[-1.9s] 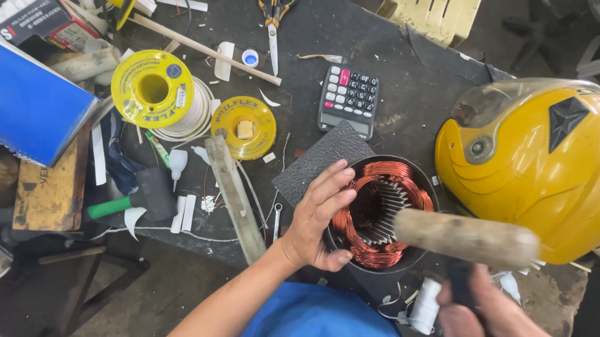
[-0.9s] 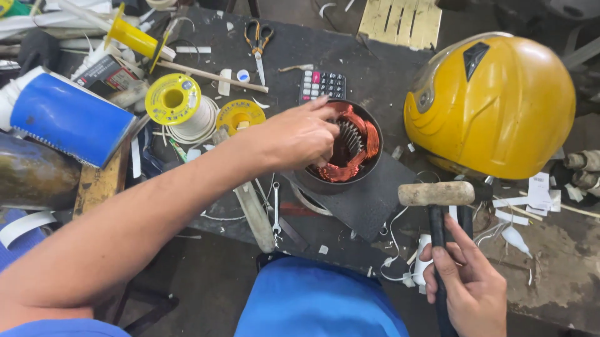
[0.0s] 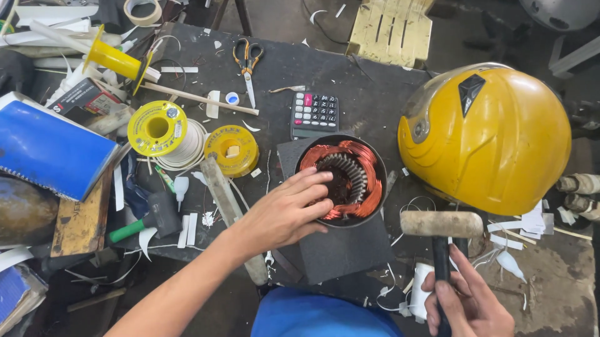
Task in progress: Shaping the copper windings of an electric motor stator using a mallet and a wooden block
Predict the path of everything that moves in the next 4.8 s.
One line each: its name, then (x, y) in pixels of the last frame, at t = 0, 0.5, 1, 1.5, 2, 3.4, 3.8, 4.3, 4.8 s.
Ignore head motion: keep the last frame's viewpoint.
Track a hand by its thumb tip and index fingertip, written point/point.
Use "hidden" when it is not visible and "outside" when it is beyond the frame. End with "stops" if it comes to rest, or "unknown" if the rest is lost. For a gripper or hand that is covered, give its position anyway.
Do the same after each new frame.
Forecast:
motor stator with copper windings: (341, 181) (343, 177) (347, 167) (348, 168) (349, 166) (349, 173) stops
mallet with beige head and black handle: (441, 243) (380, 198) (376, 212) (410, 186) (379, 204) (373, 210) (372, 212) (389, 203) (369, 209)
square black textured rubber mat: (343, 239) (335, 139) stops
left hand: (330, 234)/(329, 206) (327, 183)/(300, 153) (312, 167)/(313, 144) (314, 165)/(315, 143) (313, 163)/(316, 141) (313, 168)/(316, 143) (314, 168)/(317, 144) (313, 165)/(317, 142) (309, 164)/(317, 142)
right hand: (440, 284)/(450, 248) (408, 239)/(394, 199) (407, 253)/(392, 214) (410, 243)/(406, 202) (443, 224)/(438, 186) (404, 254)/(392, 215) (400, 251)/(390, 210) (421, 240)/(408, 201) (393, 251)/(388, 211)

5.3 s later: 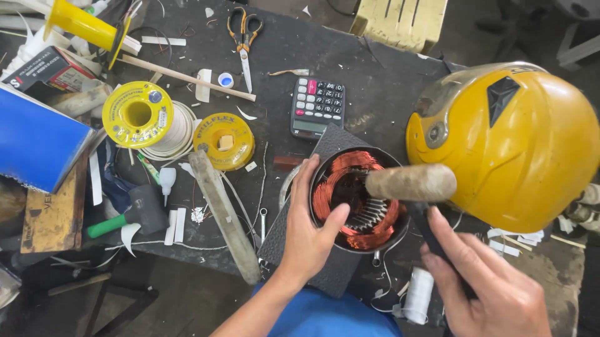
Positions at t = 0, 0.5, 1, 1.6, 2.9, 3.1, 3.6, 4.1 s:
motor stator with copper windings: (360, 199) (361, 200) (359, 199) (360, 200) (347, 185) (346, 183) (348, 183) (353, 194)
mallet with beige head and black handle: (416, 202) (354, 196) (377, 193) (443, 219) (348, 227) (428, 230) (378, 226) (414, 248)
square black textured rubber mat: (336, 144) (336, 144) (336, 144) (352, 261) (327, 136) (327, 136) (327, 136) (348, 257)
left hand: (344, 202)/(316, 159) (332, 204)/(314, 160) (330, 204)/(313, 160) (331, 208)/(305, 172) (295, 190)/(302, 153) (297, 190)/(302, 154) (301, 189)/(304, 154) (330, 187)/(327, 142)
right hand: (428, 254)/(433, 213) (378, 249)/(373, 207) (397, 249)/(394, 207) (427, 267)/(449, 222) (347, 279)/(367, 243) (398, 294)/(423, 255) (379, 265)/(382, 232) (425, 273)/(436, 249)

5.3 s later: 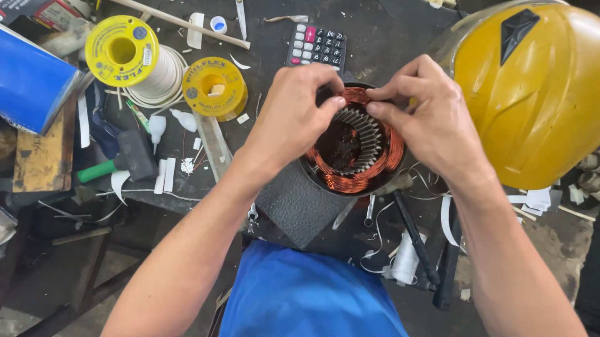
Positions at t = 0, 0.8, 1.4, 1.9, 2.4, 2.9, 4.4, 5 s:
motor stator with copper windings: (352, 140) (352, 146) (353, 169) (348, 161) (350, 163) (337, 171) (323, 166) (318, 166)
square black textured rubber mat: (302, 198) (302, 198) (336, 209) (325, 203) (325, 203) (325, 221) (329, 94) (329, 94)
left hand: (343, 101)/(342, 100) (341, 116)/(350, 95) (350, 118)/(358, 105) (346, 126)/(348, 103) (345, 124)/(350, 111) (318, 117)/(337, 107) (298, 147)/(293, 134) (299, 123)/(306, 117)
right hand: (368, 110)/(367, 99) (375, 115)/(366, 95) (396, 160)/(401, 152) (376, 140)/(369, 118) (370, 142)/(366, 118) (378, 156)/(375, 144) (306, 135)/(301, 116) (308, 116)/(310, 107)

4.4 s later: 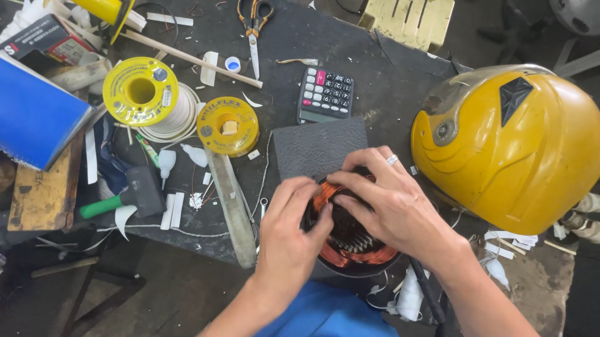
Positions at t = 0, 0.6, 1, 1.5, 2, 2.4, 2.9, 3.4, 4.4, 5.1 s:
motor stator with copper windings: (354, 225) (348, 224) (349, 213) (348, 195) (344, 197) (340, 200) (338, 210) (336, 210) (338, 206) (343, 203)
mallet with beige head and black handle: (418, 271) (418, 271) (418, 271) (418, 271) hidden hidden hidden hidden (403, 240) (420, 263)
square black textured rubber mat: (319, 153) (319, 153) (319, 153) (319, 153) (319, 153) (319, 153) (319, 153) (302, 256) (390, 204) (281, 180)
left hand: (327, 204)/(323, 191) (329, 181)/(336, 176) (338, 187)/(327, 148) (309, 156)/(334, 150) (298, 147)/(324, 147) (314, 172)/(319, 150) (323, 189)/(319, 155) (318, 169)/(338, 154) (362, 264)/(339, 234) (362, 261)/(343, 225)
right hand: (338, 195)/(332, 177) (340, 176)/(340, 167) (365, 212)/(381, 162) (366, 207)/(381, 172) (364, 223)/(389, 188) (364, 214)/(389, 181) (353, 196)/(360, 160) (373, 200)/(371, 171) (408, 275)/(417, 262) (431, 298)/(439, 283)

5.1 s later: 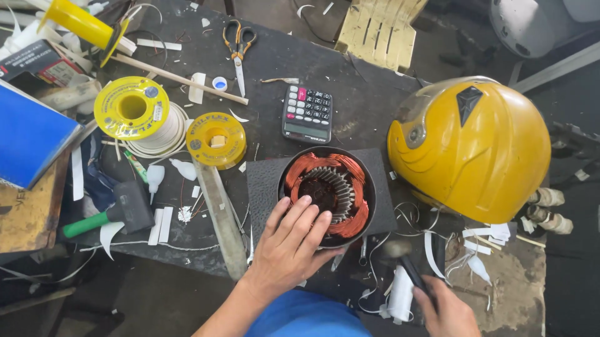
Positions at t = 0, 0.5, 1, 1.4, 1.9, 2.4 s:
motor stator with copper windings: (326, 197) (323, 198) (324, 197) (327, 186) (331, 184) (333, 185)
mallet with beige head and black handle: (405, 262) (405, 257) (407, 262) (397, 195) (362, 211) (379, 209)
square black textured rubber mat: (268, 187) (268, 187) (268, 187) (280, 164) stops
left hand: (347, 250)/(327, 216) (342, 252)/(317, 224) (340, 256)/(316, 227) (323, 241)/(309, 201) (350, 246)/(290, 167) (350, 249)/(298, 173)
right hand: (417, 293)/(424, 278) (424, 308)/(418, 265) (427, 296)/(409, 272) (433, 251)/(415, 200) (397, 249)/(375, 208) (413, 246)/(392, 210)

